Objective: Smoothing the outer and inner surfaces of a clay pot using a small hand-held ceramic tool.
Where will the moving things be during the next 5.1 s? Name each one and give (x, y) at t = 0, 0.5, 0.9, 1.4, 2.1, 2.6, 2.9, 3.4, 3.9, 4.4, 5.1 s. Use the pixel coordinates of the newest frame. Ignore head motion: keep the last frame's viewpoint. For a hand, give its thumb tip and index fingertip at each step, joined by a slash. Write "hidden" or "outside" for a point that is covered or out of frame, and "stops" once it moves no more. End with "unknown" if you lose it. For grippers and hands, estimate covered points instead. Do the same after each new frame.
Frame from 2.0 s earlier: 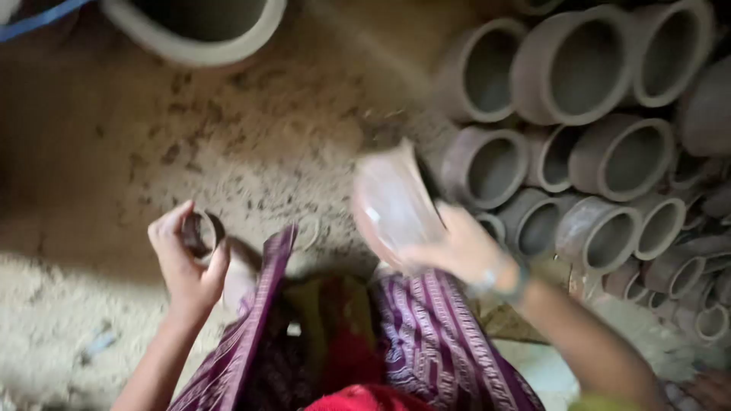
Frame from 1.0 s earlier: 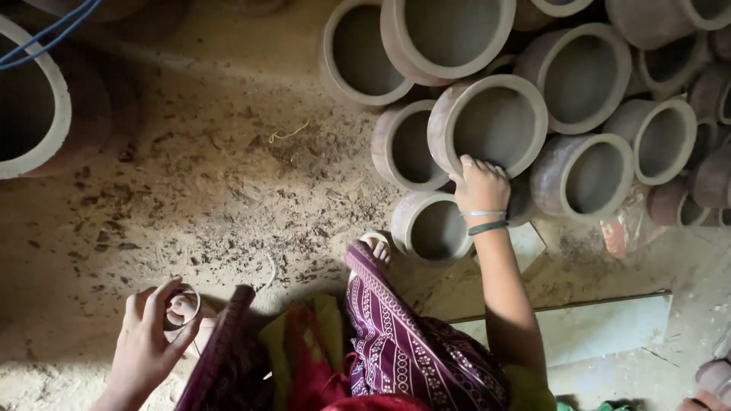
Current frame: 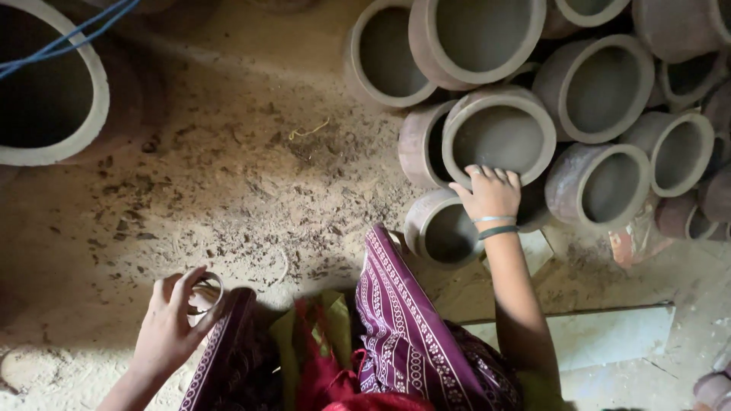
small clay pot: (43, 82) (43, 82) (43, 82) (43, 82) (92, 179) (126, 230) (140, 238) (171, 234) (183, 226) (169, 242) (203, 243)
small ring-shaped smoothing tool: (203, 293) (205, 291) (211, 293) (165, 216) (161, 243) (228, 268) (195, 269) (165, 268) hidden hidden hidden
left hand: (219, 306)/(202, 266) (221, 307)/(204, 265) (230, 309)/(208, 267) (181, 214)/(147, 183) (177, 263)/(174, 236) (244, 271)/(222, 251) (217, 269)/(211, 256) (159, 266)/(135, 250) (261, 213)/(258, 208) (157, 243)/(140, 227) (260, 213)/(261, 204)
right hand: (452, 185)/(469, 172) (460, 331)/(453, 322) outside (390, 392)/(391, 382) (367, 272)/(361, 268) (265, 321)/(236, 311) (240, 293)/(201, 282) (217, 255)/(214, 252) (226, 263)/(234, 251) (255, 252)/(252, 251) (250, 276)/(255, 272)

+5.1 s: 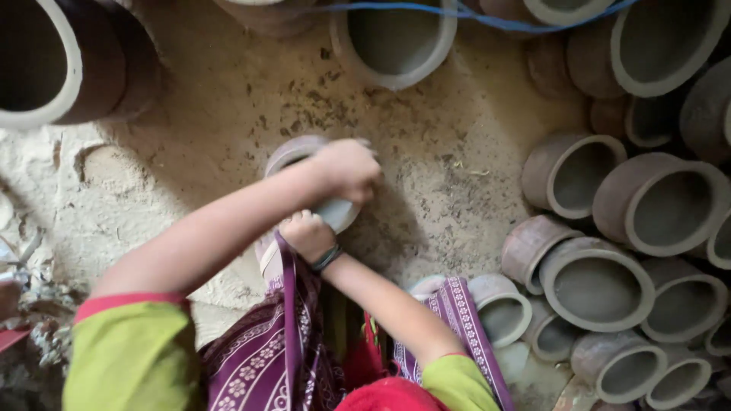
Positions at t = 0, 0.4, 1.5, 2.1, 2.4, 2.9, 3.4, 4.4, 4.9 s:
small clay pot: (312, 183) (322, 180) (337, 181) (344, 158) (344, 159) (346, 167) stops
small ring-shaped smoothing tool: hidden hidden (290, 130) (376, 176) (372, 175) (296, 207) (304, 206) (312, 179) (330, 237)
left hand: (365, 194)/(366, 187) (373, 203)/(364, 199) (294, 135)/(305, 120) (383, 188)/(384, 147) (384, 188)/(388, 149) (314, 221)/(308, 181) (306, 212)/(313, 178) (326, 195)/(310, 147) (335, 252)/(330, 207)
right hand: (286, 228)/(292, 228) (304, 234)/(324, 228) (359, 193)/(352, 194) (410, 157)/(361, 160) (403, 158)/(367, 163) (392, 153)/(387, 183) (371, 157)/(368, 171) (373, 152)/(361, 157) (376, 145)/(365, 152)

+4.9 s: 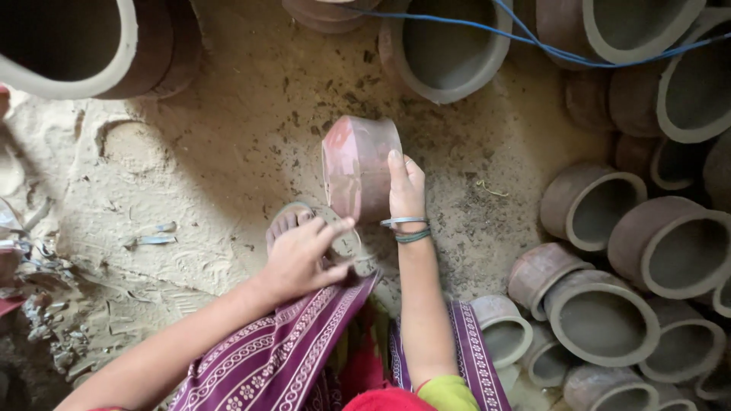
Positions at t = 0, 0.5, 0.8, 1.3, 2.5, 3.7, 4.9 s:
small clay pot: (361, 170) (328, 194) (333, 196) (351, 189) (401, 189) (387, 195) (375, 205)
small ring-shaped smoothing tool: (342, 244) (305, 177) (270, 113) (367, 221) (298, 215) (352, 234) (366, 233)
left hand: (345, 259)/(346, 214) (281, 125)/(294, 118) (249, 117)/(290, 78) (378, 242)/(379, 189) (312, 230)/(313, 184) (357, 251)/(361, 206) (366, 258)/(384, 206)
right hand: (396, 153)/(383, 158) (370, 214)/(374, 233) (365, 249)/(355, 246) (430, 210)/(360, 198) (470, 190)/(436, 176) (445, 193)/(413, 170) (448, 217)/(380, 199)

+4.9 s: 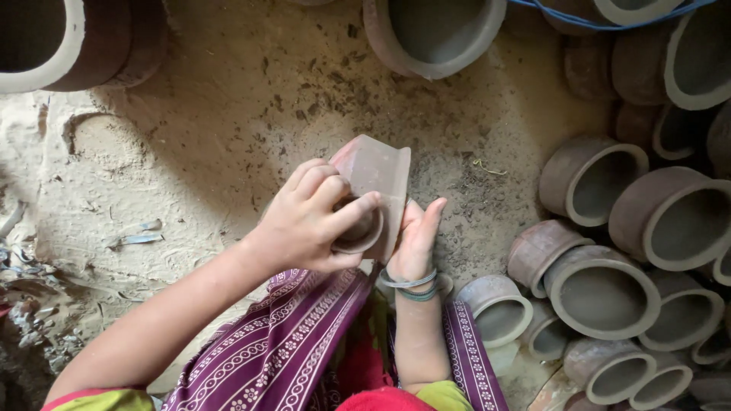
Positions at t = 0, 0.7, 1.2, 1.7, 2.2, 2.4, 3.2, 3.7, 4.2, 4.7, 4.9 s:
small clay pot: (368, 192) (364, 188) (339, 209) (358, 202) (354, 200) (351, 202) (333, 167) (347, 162) (337, 175) (343, 160) (343, 159)
small ring-shaped smoothing tool: (358, 225) (362, 236) (309, 113) (308, 204) (333, 243) (347, 244) (279, 94) (305, 187) hidden hidden hidden
left hand: (358, 251)/(375, 196) (370, 243)/(381, 211) (296, 114)/(321, 114) (322, 205)/(313, 166) (346, 258)/(358, 222) (361, 260)/(372, 224) (279, 98)/(288, 79) (311, 198)/(319, 171) (368, 163)/(382, 133) (322, 107)/(326, 93) (319, 115)/(323, 99)
right hand: (446, 202)/(373, 185) (443, 200)/(374, 187) (370, 285)/(365, 237) (408, 197)/(375, 180) (397, 197)/(361, 184) (392, 197)/(354, 185) (358, 223)/(355, 198) (412, 151)/(369, 139) (390, 151)/(371, 133) (395, 144)/(363, 133) (396, 144)/(363, 132)

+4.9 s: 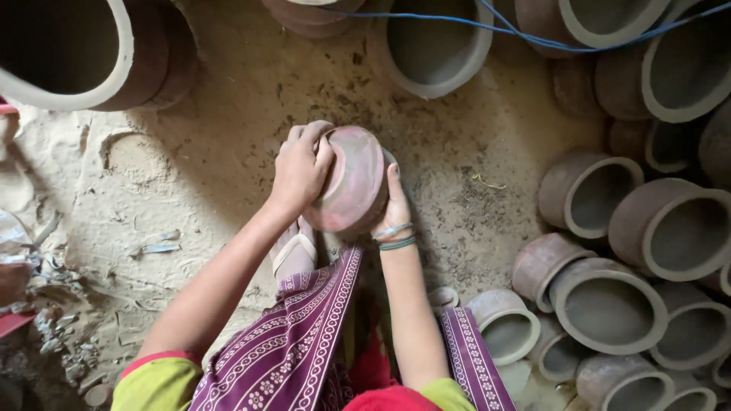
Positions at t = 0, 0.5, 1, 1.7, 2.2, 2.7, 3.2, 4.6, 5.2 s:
small clay pot: (347, 182) (350, 184) (346, 185) (356, 183) (355, 182) (344, 179) (344, 187) (337, 204) (359, 209)
small ring-shaped smoothing tool: hidden (303, 162) (365, 190) (350, 201) (325, 171) (359, 228) (306, 155) (305, 134) (308, 157)
left hand: (326, 141)/(330, 128) (305, 164)/(304, 137) (366, 203)/(379, 178) (346, 204)/(361, 182) (330, 180)/(333, 132) (370, 232)/(370, 201) (320, 155)/(311, 130) (303, 138)/(321, 131) (304, 161)/(306, 139)
right hand: (396, 168)/(366, 158) (407, 174)/(370, 163) (404, 173)/(372, 161) (417, 169)/(376, 163) (405, 163)/(373, 156) (403, 164)/(369, 156) (385, 179)/(362, 167) (367, 255)/(365, 254) (430, 233)/(370, 211)

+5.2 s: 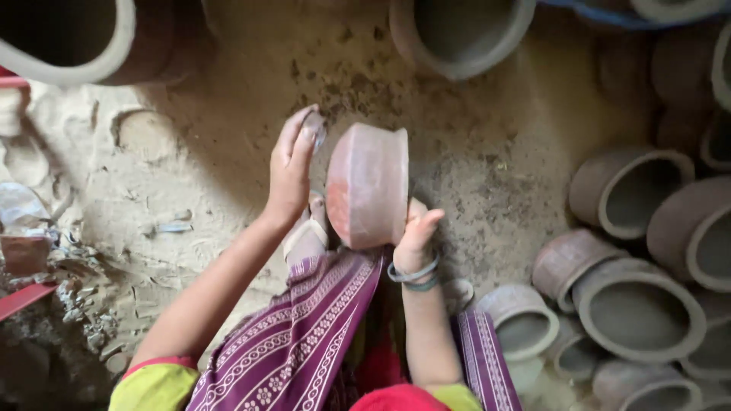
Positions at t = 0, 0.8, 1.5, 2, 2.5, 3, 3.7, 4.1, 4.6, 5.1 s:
small clay pot: (368, 187) (360, 184) (367, 191) (386, 177) (397, 184) (469, 290) (512, 342) (506, 335) (502, 342) (508, 368)
small ring-shaped smoothing tool: (313, 129) (320, 129) (329, 129) (362, 161) (352, 182) (303, 183) (282, 179) (282, 169) (305, 175) (322, 172)
left hand: (307, 134)/(312, 110) (373, 220)/(405, 177) (321, 148)/(337, 92) (371, 163)/(371, 133) (358, 201)/(361, 146) (298, 205)/(312, 164) (273, 197)/(302, 157) (273, 189)/(300, 148) (293, 199)/(322, 154) (318, 195)/(336, 148)
right hand: (442, 216)/(380, 189) (444, 224)/(388, 187) (453, 209)/(383, 194) (448, 179)/(404, 157) (443, 182)/(419, 158) (444, 326)/(449, 288) (467, 331)/(476, 342) (463, 323)/(469, 332) (459, 324)/(466, 337) (486, 348)/(517, 356)

